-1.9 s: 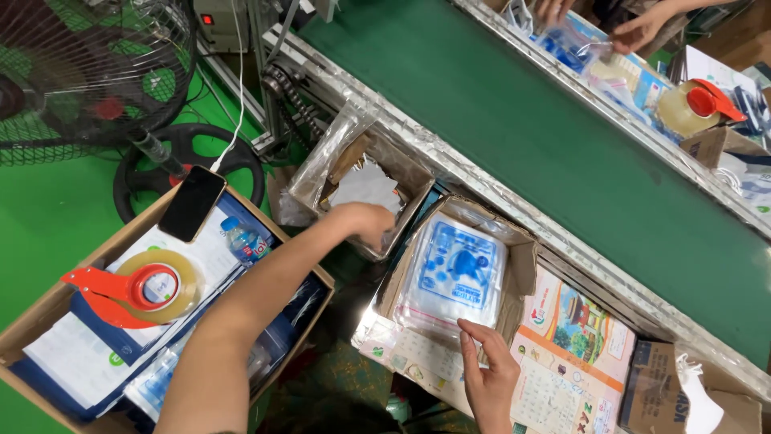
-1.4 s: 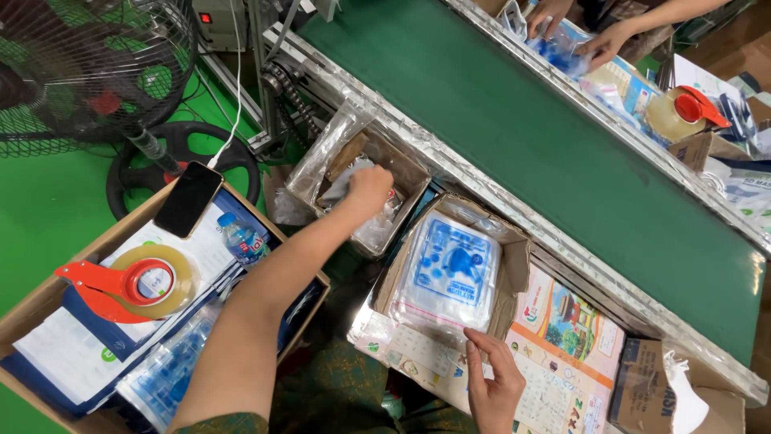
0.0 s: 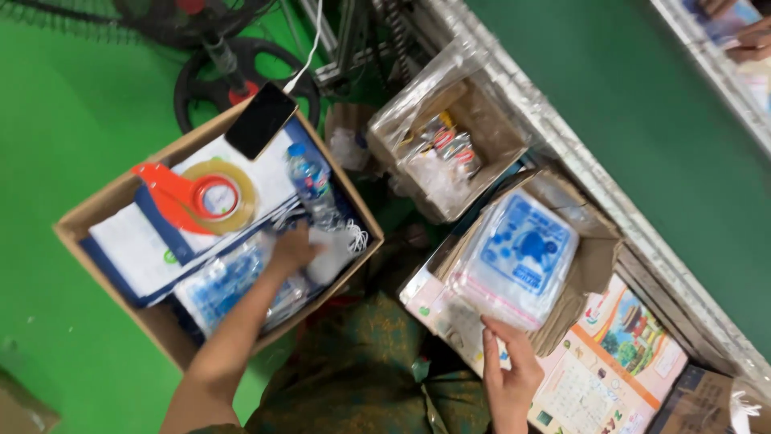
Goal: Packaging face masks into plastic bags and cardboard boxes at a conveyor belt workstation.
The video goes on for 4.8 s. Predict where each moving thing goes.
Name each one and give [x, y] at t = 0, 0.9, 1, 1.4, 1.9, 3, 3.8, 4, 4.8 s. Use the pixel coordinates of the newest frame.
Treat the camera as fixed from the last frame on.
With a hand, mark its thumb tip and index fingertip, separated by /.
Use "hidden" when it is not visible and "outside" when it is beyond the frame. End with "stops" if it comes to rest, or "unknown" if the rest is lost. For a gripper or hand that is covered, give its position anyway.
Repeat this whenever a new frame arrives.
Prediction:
crumpled white plastic bag: [436, 178] [436, 178] [436, 178] [436, 178] [436, 178] [447, 192] [458, 148] [445, 196] hidden
silver and red foil wrapper: [451, 145] [465, 151] [464, 150] [464, 137] stops
left hand: [318, 237]/[307, 221] [427, 146]/[429, 147] [420, 153]/[422, 151] [407, 145]/[411, 145] [458, 119]/[468, 117] [431, 205]/[436, 207] [436, 126]/[450, 121] [437, 183]/[440, 184] [487, 207]/[511, 189]
right hand: [490, 331]/[492, 320] [491, 342]/[493, 334] [490, 342]/[491, 333] [490, 348]/[491, 338] [487, 350]/[487, 337] [464, 348]/[462, 338] [464, 338]/[462, 326] [459, 334]/[459, 322] [458, 369]/[464, 360]

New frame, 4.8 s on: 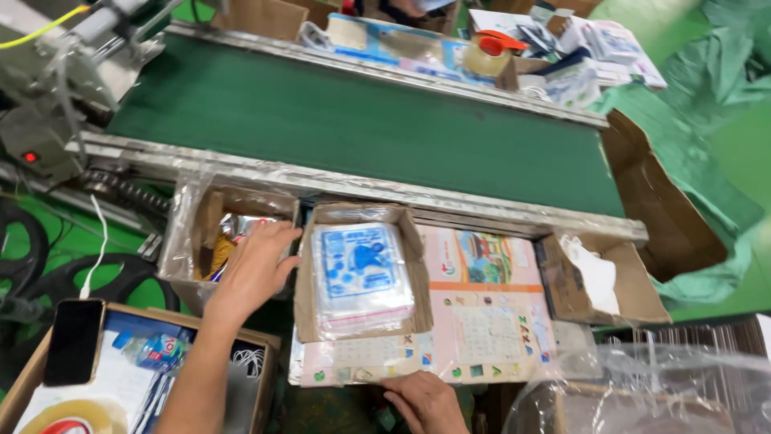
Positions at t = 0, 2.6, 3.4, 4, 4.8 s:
left hand: [293, 264]/[298, 237] outside outside outside outside
right hand: [390, 395]/[388, 384] [459, 259]/[446, 252] [446, 259]/[438, 258] [442, 260]/[436, 261] [429, 277]/[424, 278]

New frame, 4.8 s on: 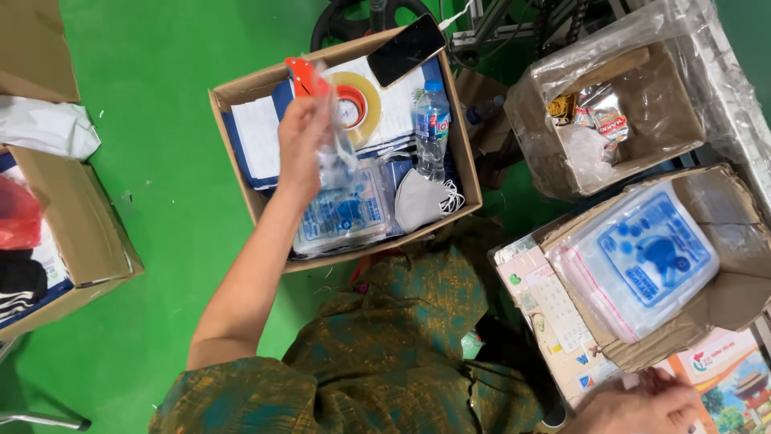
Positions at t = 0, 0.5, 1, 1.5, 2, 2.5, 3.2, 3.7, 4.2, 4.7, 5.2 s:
clear bag with blue print: [331, 133] [530, 243] [540, 343] [538, 369] [563, 345] [729, 291] [614, 277] [612, 273] [603, 264] [612, 286] [612, 286]
cardboard tray of plastic bags: [657, 265] [657, 265] [657, 265] [657, 265] [657, 265] [657, 265] [657, 265] [657, 265] [608, 269] hidden hidden
left hand: [324, 110]/[326, 108] [578, 306]/[595, 300] [571, 310]/[584, 258] [559, 326]/[573, 297] [584, 299]/[609, 243] [763, 252]/outside [610, 274]/[634, 273] [615, 265]/[651, 252] [525, 241]/[536, 219] unknown
right hand: [667, 381]/[654, 372] [565, 315]/[580, 289] [573, 356]/[586, 341] [606, 394]/[623, 363] [606, 401]/[616, 392] [744, 402]/[761, 403] [548, 289]/[568, 279] [579, 319]/[617, 311] [623, 334]/[639, 330] [655, 367]/[674, 368] outside

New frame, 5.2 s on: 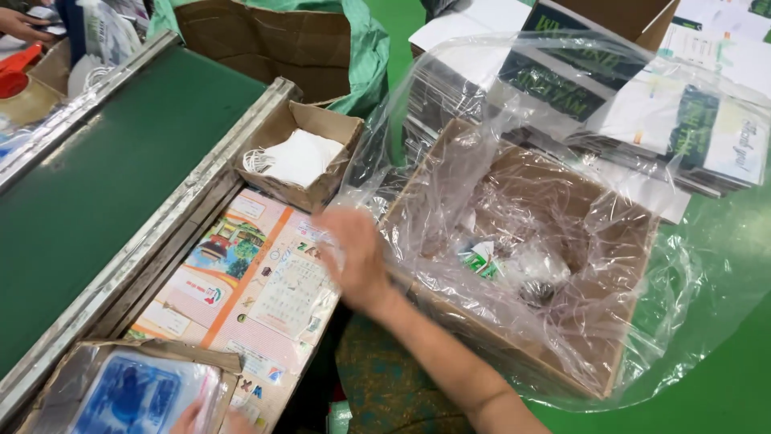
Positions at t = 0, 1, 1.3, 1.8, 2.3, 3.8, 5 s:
large clear plastic liner: [530, 235] [531, 209] [523, 212] [518, 201] [516, 194] hidden [345, 234]
single grey mask: hidden hidden hidden hidden hidden outside [163, 372]
right hand: [318, 247]/[314, 228] [408, 90]/[411, 65] [405, 102]/[403, 84] [372, 118]/[361, 102] [344, 118]/[342, 110] [199, 252]/[213, 264] [207, 326]/[198, 320]

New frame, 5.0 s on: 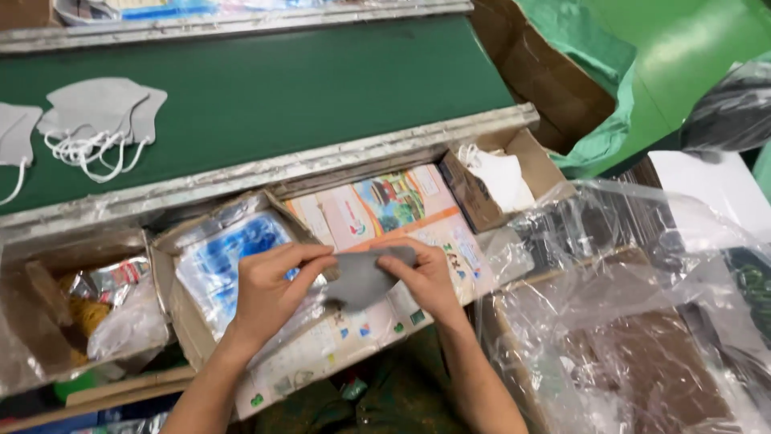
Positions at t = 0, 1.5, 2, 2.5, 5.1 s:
single grey mask: [365, 275] outside outside stops
stack of grey masks: [102, 117] [102, 117] [143, 117] [209, 126] [390, 214]
left hand: [331, 259]/[330, 250] outside [221, 130]/[152, 60] [211, 136]/[203, 122] outside
right hand: [384, 260]/[379, 250] [298, 341]/[293, 337] [387, 281]/[387, 280] [397, 241]/[400, 222] [418, 206]/[404, 190]

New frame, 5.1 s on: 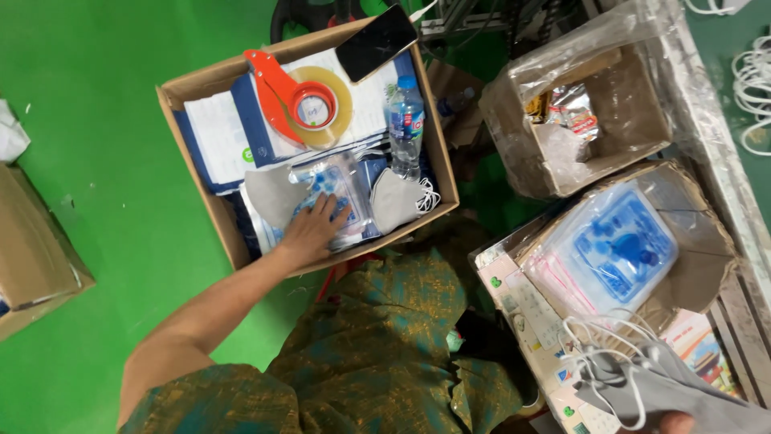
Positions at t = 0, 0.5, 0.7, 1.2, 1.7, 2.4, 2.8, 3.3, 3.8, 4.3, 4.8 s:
small bunch of grey masks: [400, 199] [411, 190] [495, 223] [640, 391] [636, 396] stops
stack of grey masks: [657, 386] [683, 433] [620, 350] [639, 394] stops
white and navy printed pouch: hidden hidden [390, 184] [390, 184] [390, 184] [392, 160] [398, 164] [740, 319] [711, 423] outside outside
stack of grey masks: [755, 90] [755, 90] [755, 90] [755, 90] [755, 90] [755, 90] [755, 90] [755, 90] [763, 203] [758, 384] outside
left hand: [330, 249]/[346, 206] [404, 185]/[400, 171] [461, 246]/[464, 233] [417, 240]/[418, 243] [366, 226]/[393, 191] [370, 216]/[382, 190] [367, 223]/[380, 199] [396, 205]/[407, 186] outside outside [700, 430]/[706, 399]
right hand: [682, 426]/[689, 403] outside/[694, 432] [598, 385]/[616, 379] [633, 401]/[661, 387] [565, 296]/[581, 287] [380, 186]/[393, 181] [401, 180]/[409, 171] [690, 385]/[719, 390] [670, 433]/outside outside outside

